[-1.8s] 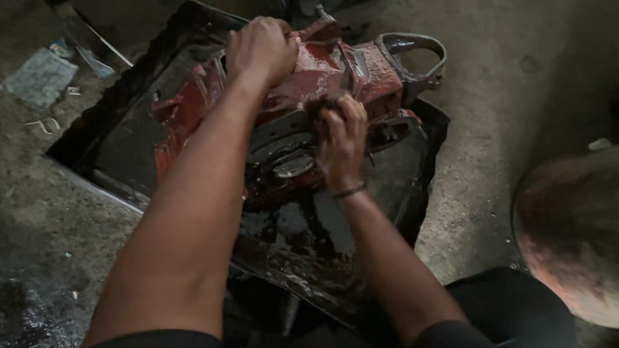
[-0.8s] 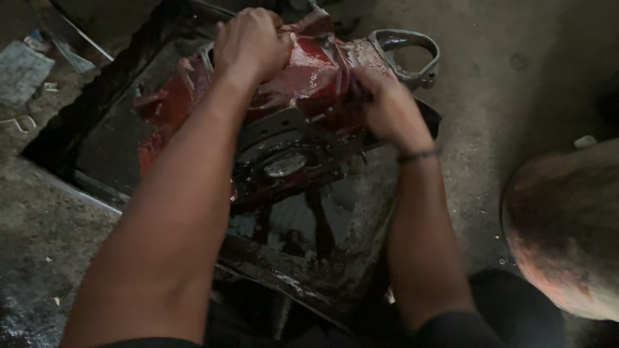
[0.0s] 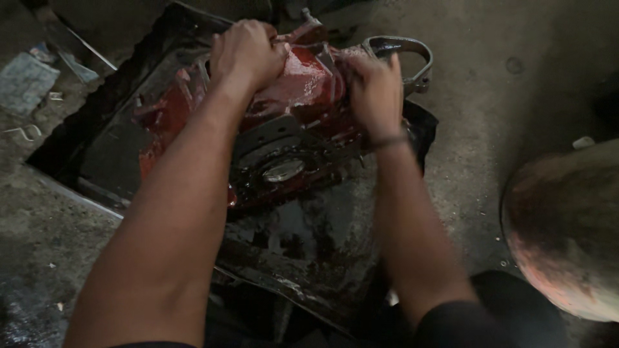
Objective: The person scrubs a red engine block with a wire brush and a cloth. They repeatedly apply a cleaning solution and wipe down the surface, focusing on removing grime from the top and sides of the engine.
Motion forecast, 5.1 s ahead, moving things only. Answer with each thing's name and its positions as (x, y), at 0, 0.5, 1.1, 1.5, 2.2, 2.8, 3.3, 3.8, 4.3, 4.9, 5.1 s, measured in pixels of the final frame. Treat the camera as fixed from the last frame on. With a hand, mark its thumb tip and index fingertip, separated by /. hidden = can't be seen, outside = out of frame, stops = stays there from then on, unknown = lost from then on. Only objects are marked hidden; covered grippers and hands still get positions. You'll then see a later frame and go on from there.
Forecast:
dark maroon cloth: (346, 71) (349, 89) (341, 69) (314, 46) (323, 51) (314, 108) (322, 124) (332, 140) (337, 133) (335, 142) (349, 134)
right hand: (356, 73)/(343, 58) (356, 90)/(348, 79) (346, 69)/(336, 61) (333, 51)/(330, 39) (329, 60)/(326, 49) (316, 120)/(309, 92) (319, 135)/(311, 121) (337, 140)/(340, 128) (335, 144)/(339, 134) (329, 142)/(341, 133) (342, 134)/(352, 124)

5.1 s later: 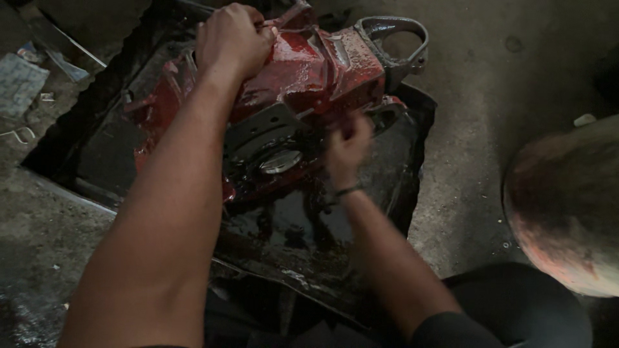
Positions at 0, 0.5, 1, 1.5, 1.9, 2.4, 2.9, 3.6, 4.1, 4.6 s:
dark maroon cloth: (343, 125) (352, 122) (378, 106) (384, 106) (397, 96) (399, 93) (345, 27) (339, 38) (354, 19) (364, 47)
right hand: (336, 124)/(346, 114) (344, 123)/(359, 112) (374, 103)/(386, 95) (387, 105)/(393, 95) (395, 89)/(401, 86) (396, 83)/(402, 88) (356, 20)/(356, 11) (348, 41)/(334, 36) (361, 20)/(360, 10) (362, 55)/(373, 36)

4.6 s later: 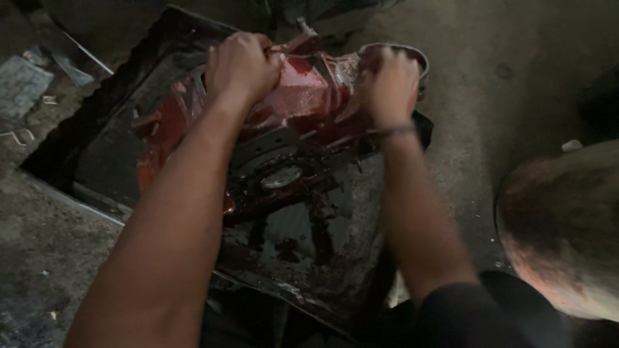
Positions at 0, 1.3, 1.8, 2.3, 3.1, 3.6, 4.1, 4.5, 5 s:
dark maroon cloth: (369, 64) (386, 61) (378, 48) (375, 47) (377, 54) (379, 59) (385, 69) (387, 65) (383, 50)
right hand: (367, 72)/(378, 54) (386, 67)/(381, 46) (377, 54)/(376, 51) (379, 53)/(376, 46) (384, 52)/(385, 52) (381, 64)/(377, 61) (388, 65)/(387, 66) (392, 60)/(393, 59) (390, 46)/(391, 44)

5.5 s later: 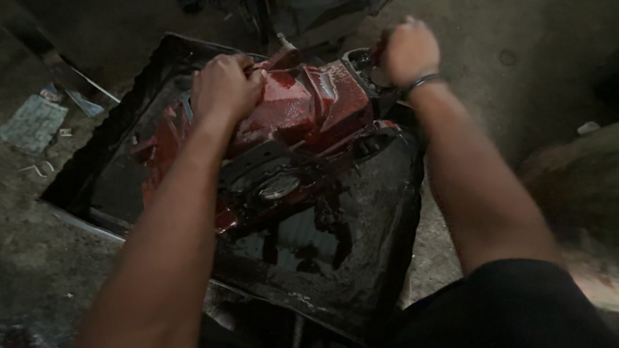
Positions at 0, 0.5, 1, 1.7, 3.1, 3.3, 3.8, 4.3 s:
dark maroon cloth: (380, 51) (365, 71) (370, 71) (397, 65) (393, 72) (400, 78) (405, 84) (394, 103)
right hand: (386, 44)/(388, 42) (368, 72)/(361, 71) (377, 69)/(368, 68) (420, 46)/(423, 44) (415, 56)/(389, 58) (414, 57)/(405, 65) (419, 76)/(409, 72) (422, 90)/(414, 92)

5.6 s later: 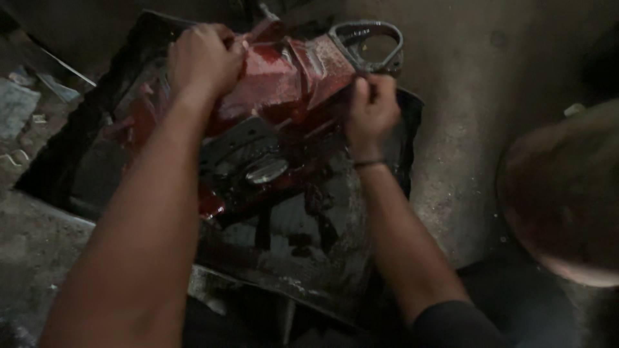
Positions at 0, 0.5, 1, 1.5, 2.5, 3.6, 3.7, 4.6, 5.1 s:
dark maroon cloth: (360, 88) (322, 144) (298, 224) (299, 231) (300, 225) (307, 138) (310, 144) (306, 167) (312, 172)
right hand: (366, 86)/(370, 88) (309, 148)/(314, 146) (301, 231)/(294, 224) (304, 229)/(305, 229) (305, 228)/(304, 228) (307, 155)/(307, 130) (311, 160)/(315, 138) (302, 169)/(310, 161) (303, 180)/(310, 173)

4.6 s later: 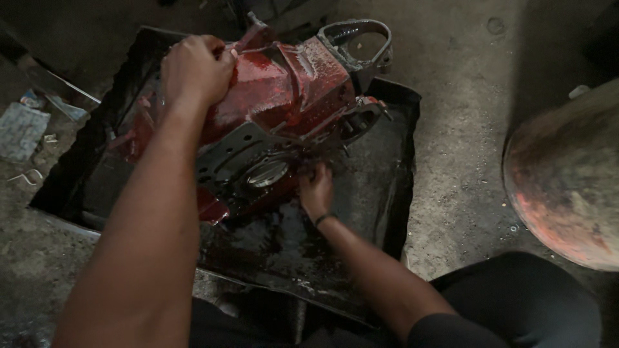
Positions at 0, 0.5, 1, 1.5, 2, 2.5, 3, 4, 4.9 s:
dark maroon cloth: (308, 169) (314, 174) (307, 153) (361, 119) (352, 120) (352, 123) (349, 129) (364, 108) (366, 108)
right hand: (304, 172)/(311, 164) (305, 182)/(311, 175) (301, 165)/(307, 156) (359, 134)/(363, 118) (350, 125)/(348, 115) (345, 125)/(342, 120) (359, 121)/(355, 118) (376, 99)/(379, 88) (366, 107)/(372, 91)

